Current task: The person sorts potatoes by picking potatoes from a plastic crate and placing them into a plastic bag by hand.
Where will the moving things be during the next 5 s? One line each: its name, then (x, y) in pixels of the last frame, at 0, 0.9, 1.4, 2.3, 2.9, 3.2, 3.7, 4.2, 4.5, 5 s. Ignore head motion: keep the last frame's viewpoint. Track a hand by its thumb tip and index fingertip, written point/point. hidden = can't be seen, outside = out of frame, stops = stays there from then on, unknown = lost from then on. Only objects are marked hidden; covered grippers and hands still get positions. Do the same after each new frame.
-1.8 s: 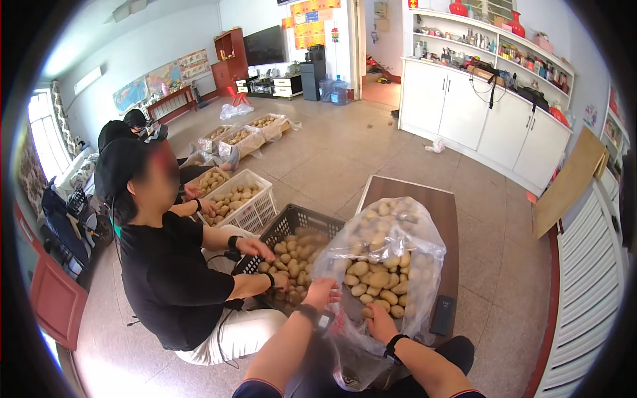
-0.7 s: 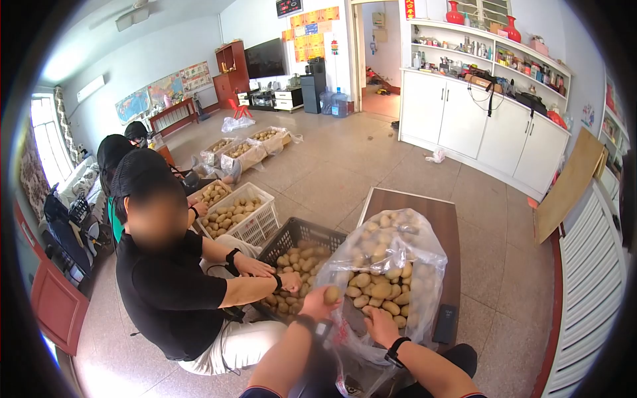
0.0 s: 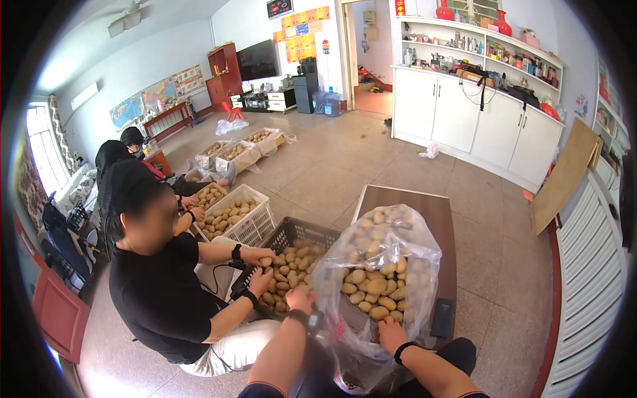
yellow potato: (379, 312) (353, 299) (325, 292) hidden hidden hidden hidden hidden hidden hidden
yellow potato: hidden hidden (375, 312) (376, 315) (371, 325) (376, 321) (346, 305) (336, 297) (315, 289) hidden
left hand: (304, 284)/(302, 284) (341, 292)/(346, 296) (326, 291)/(328, 286) (301, 285)/(302, 285) (309, 288)/(310, 286) (318, 288)/(321, 287) (338, 289)/(342, 296) (332, 286)/(338, 291) (311, 281)/(315, 282) (301, 285)/(302, 282)
right hand: (383, 330)/(383, 328) (351, 301)/(351, 306) (377, 311)/(381, 300) (382, 322)/(380, 314) (374, 334)/(374, 322) (375, 330)/(379, 317) (350, 307)/(349, 310) (357, 317)/(360, 310) (383, 321)/(386, 306) (385, 326)/(386, 305)

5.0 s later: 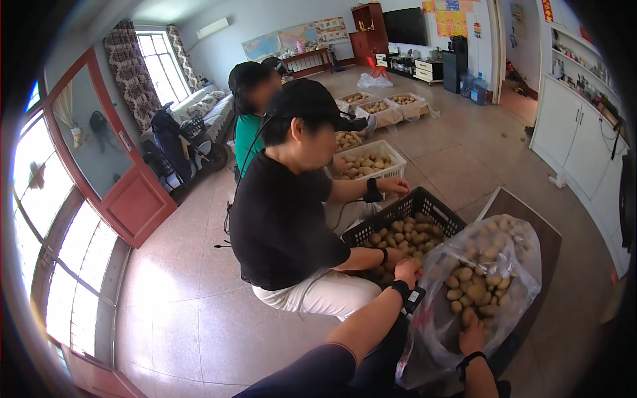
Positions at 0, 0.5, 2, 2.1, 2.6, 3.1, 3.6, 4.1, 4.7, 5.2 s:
yellow potato: (468, 316) (471, 317) (438, 278) (433, 274) hidden hidden hidden hidden hidden hidden
yellow potato: hidden hidden hidden (470, 313) (463, 322) (463, 337) (453, 297) hidden hidden (408, 261)
left hand: (413, 259)/(415, 257) (420, 267)/(416, 270) (439, 271)/(441, 275) (432, 265)/(434, 267) (413, 264)/(417, 258) (428, 263)/(430, 264) (460, 284)/(461, 292) (435, 264)/(435, 266) (413, 259)/(411, 257) (409, 260)/(404, 254)
right hand: (463, 335)/(476, 315) (464, 336)/(477, 321) (467, 318)/(473, 306) (466, 323)/(471, 310) (460, 334)/(466, 321) (469, 324)/(468, 322) (462, 291)/(454, 301) (478, 319)/(487, 316) (486, 319)/(502, 309) (482, 323)/(502, 308)

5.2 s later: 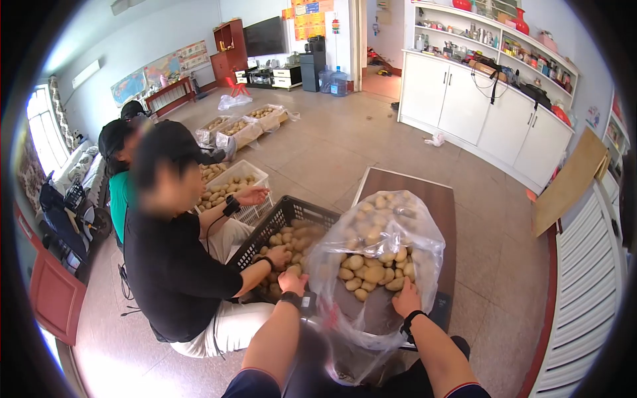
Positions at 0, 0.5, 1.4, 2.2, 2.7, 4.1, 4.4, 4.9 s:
oval yellow potato: (395, 285) (395, 285) (395, 285) (343, 292) (328, 274) hidden hidden hidden
long yellow potato: hidden hidden (396, 296) (383, 292) (383, 292) (369, 298) (349, 298) (339, 281)
left hand: (295, 270)/(288, 266) (304, 274)/(295, 274) (328, 270)/(328, 270) (349, 281)/(353, 286) (320, 264)/(323, 266) (339, 276)/(339, 277) (351, 283)/(353, 288) (336, 272)/(339, 277)
right hand: (395, 299)/(409, 278) (390, 307)/(397, 287) (393, 304)/(400, 285) (356, 288)/(354, 294) (381, 305)/(384, 288) (367, 300)/(370, 297) (354, 293)/(355, 297) (375, 309)/(383, 298)

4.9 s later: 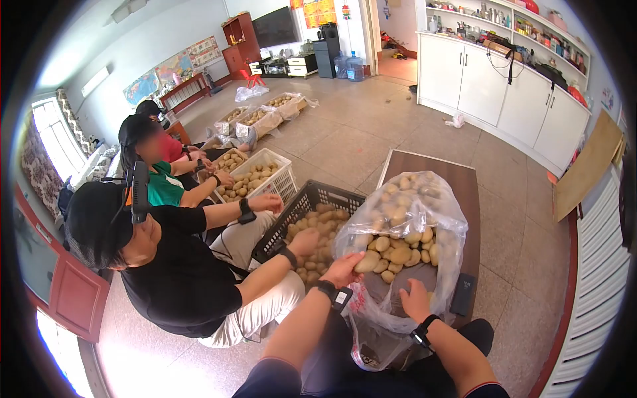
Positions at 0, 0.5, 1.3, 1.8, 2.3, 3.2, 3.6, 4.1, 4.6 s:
long yellow potato: (366, 263) (337, 252) hidden hidden hidden hidden hidden hidden hidden
yellow potato: (430, 298) (424, 297) (415, 296) (408, 295) (380, 280) hidden hidden hidden hidden
left hand: (362, 253)/(366, 259) (330, 245)/(336, 247) (323, 253)/(325, 252) (332, 251)/(334, 249) (363, 257)/(366, 265) (340, 268)/(331, 264) (359, 279)/(352, 284) (374, 299)/(372, 294) (376, 298)/(377, 294)
right hand: (402, 290)/(409, 280) (417, 301)/(422, 287) (412, 302)/(416, 290) (409, 292)/(406, 294) (389, 272)/(386, 280) (439, 296)/(457, 284) (435, 302)/(454, 297) (428, 298)/(430, 299) (433, 301)/(431, 301)

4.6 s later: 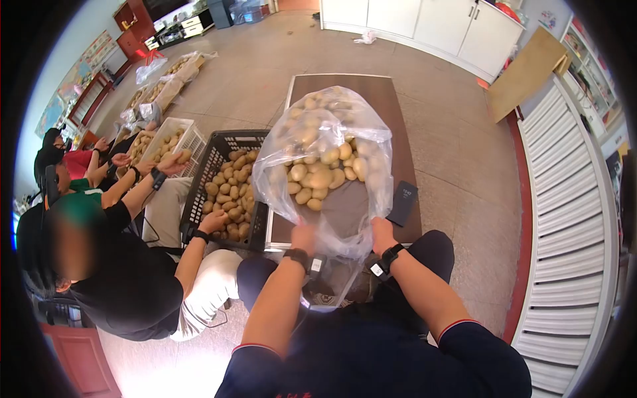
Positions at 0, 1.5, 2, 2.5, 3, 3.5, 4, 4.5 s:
clear plastic bag of potatoes: (324, 174) (324, 189) stops
left hand: (313, 230)/(314, 226) (319, 251)/(318, 251) (319, 243)/(317, 244) (285, 200)/(274, 199) (279, 173)/(282, 172) (242, 172)/(248, 169) (256, 175)/(259, 176) (265, 184)/(270, 186)
right hand: (372, 219)/(371, 220) (363, 256)/(361, 260) (369, 248)/(370, 248) (372, 204)/(379, 188) (325, 162)/(335, 153) (341, 109)/(349, 102) (348, 158)/(346, 147) (364, 209)/(364, 192)

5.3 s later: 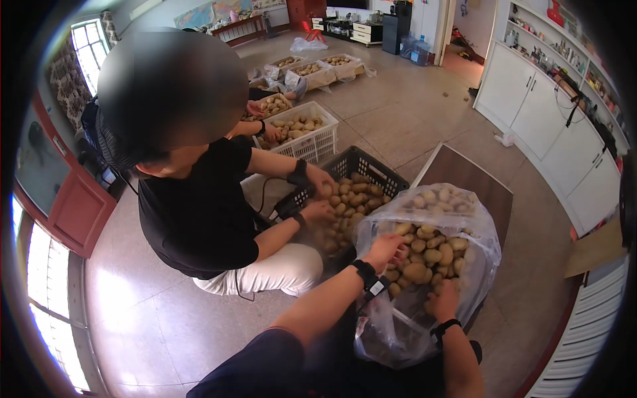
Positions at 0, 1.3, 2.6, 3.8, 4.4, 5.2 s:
yellow potato: (431, 304) (385, 231) hidden hidden hidden hidden
yellow potato: hidden hidden (423, 291) (385, 235) hidden hidden
left hand: (404, 239)/(405, 243) (380, 225)/(384, 228) (405, 246)/(404, 248) (383, 228)/(388, 229) (357, 222)/(357, 223) (361, 228)/(363, 227)
right hand: (432, 296)/(444, 282) (425, 306)/(432, 296) (428, 289)/(423, 289) (434, 302)/(448, 291) (428, 314)/(437, 302) (434, 303)/(432, 302)

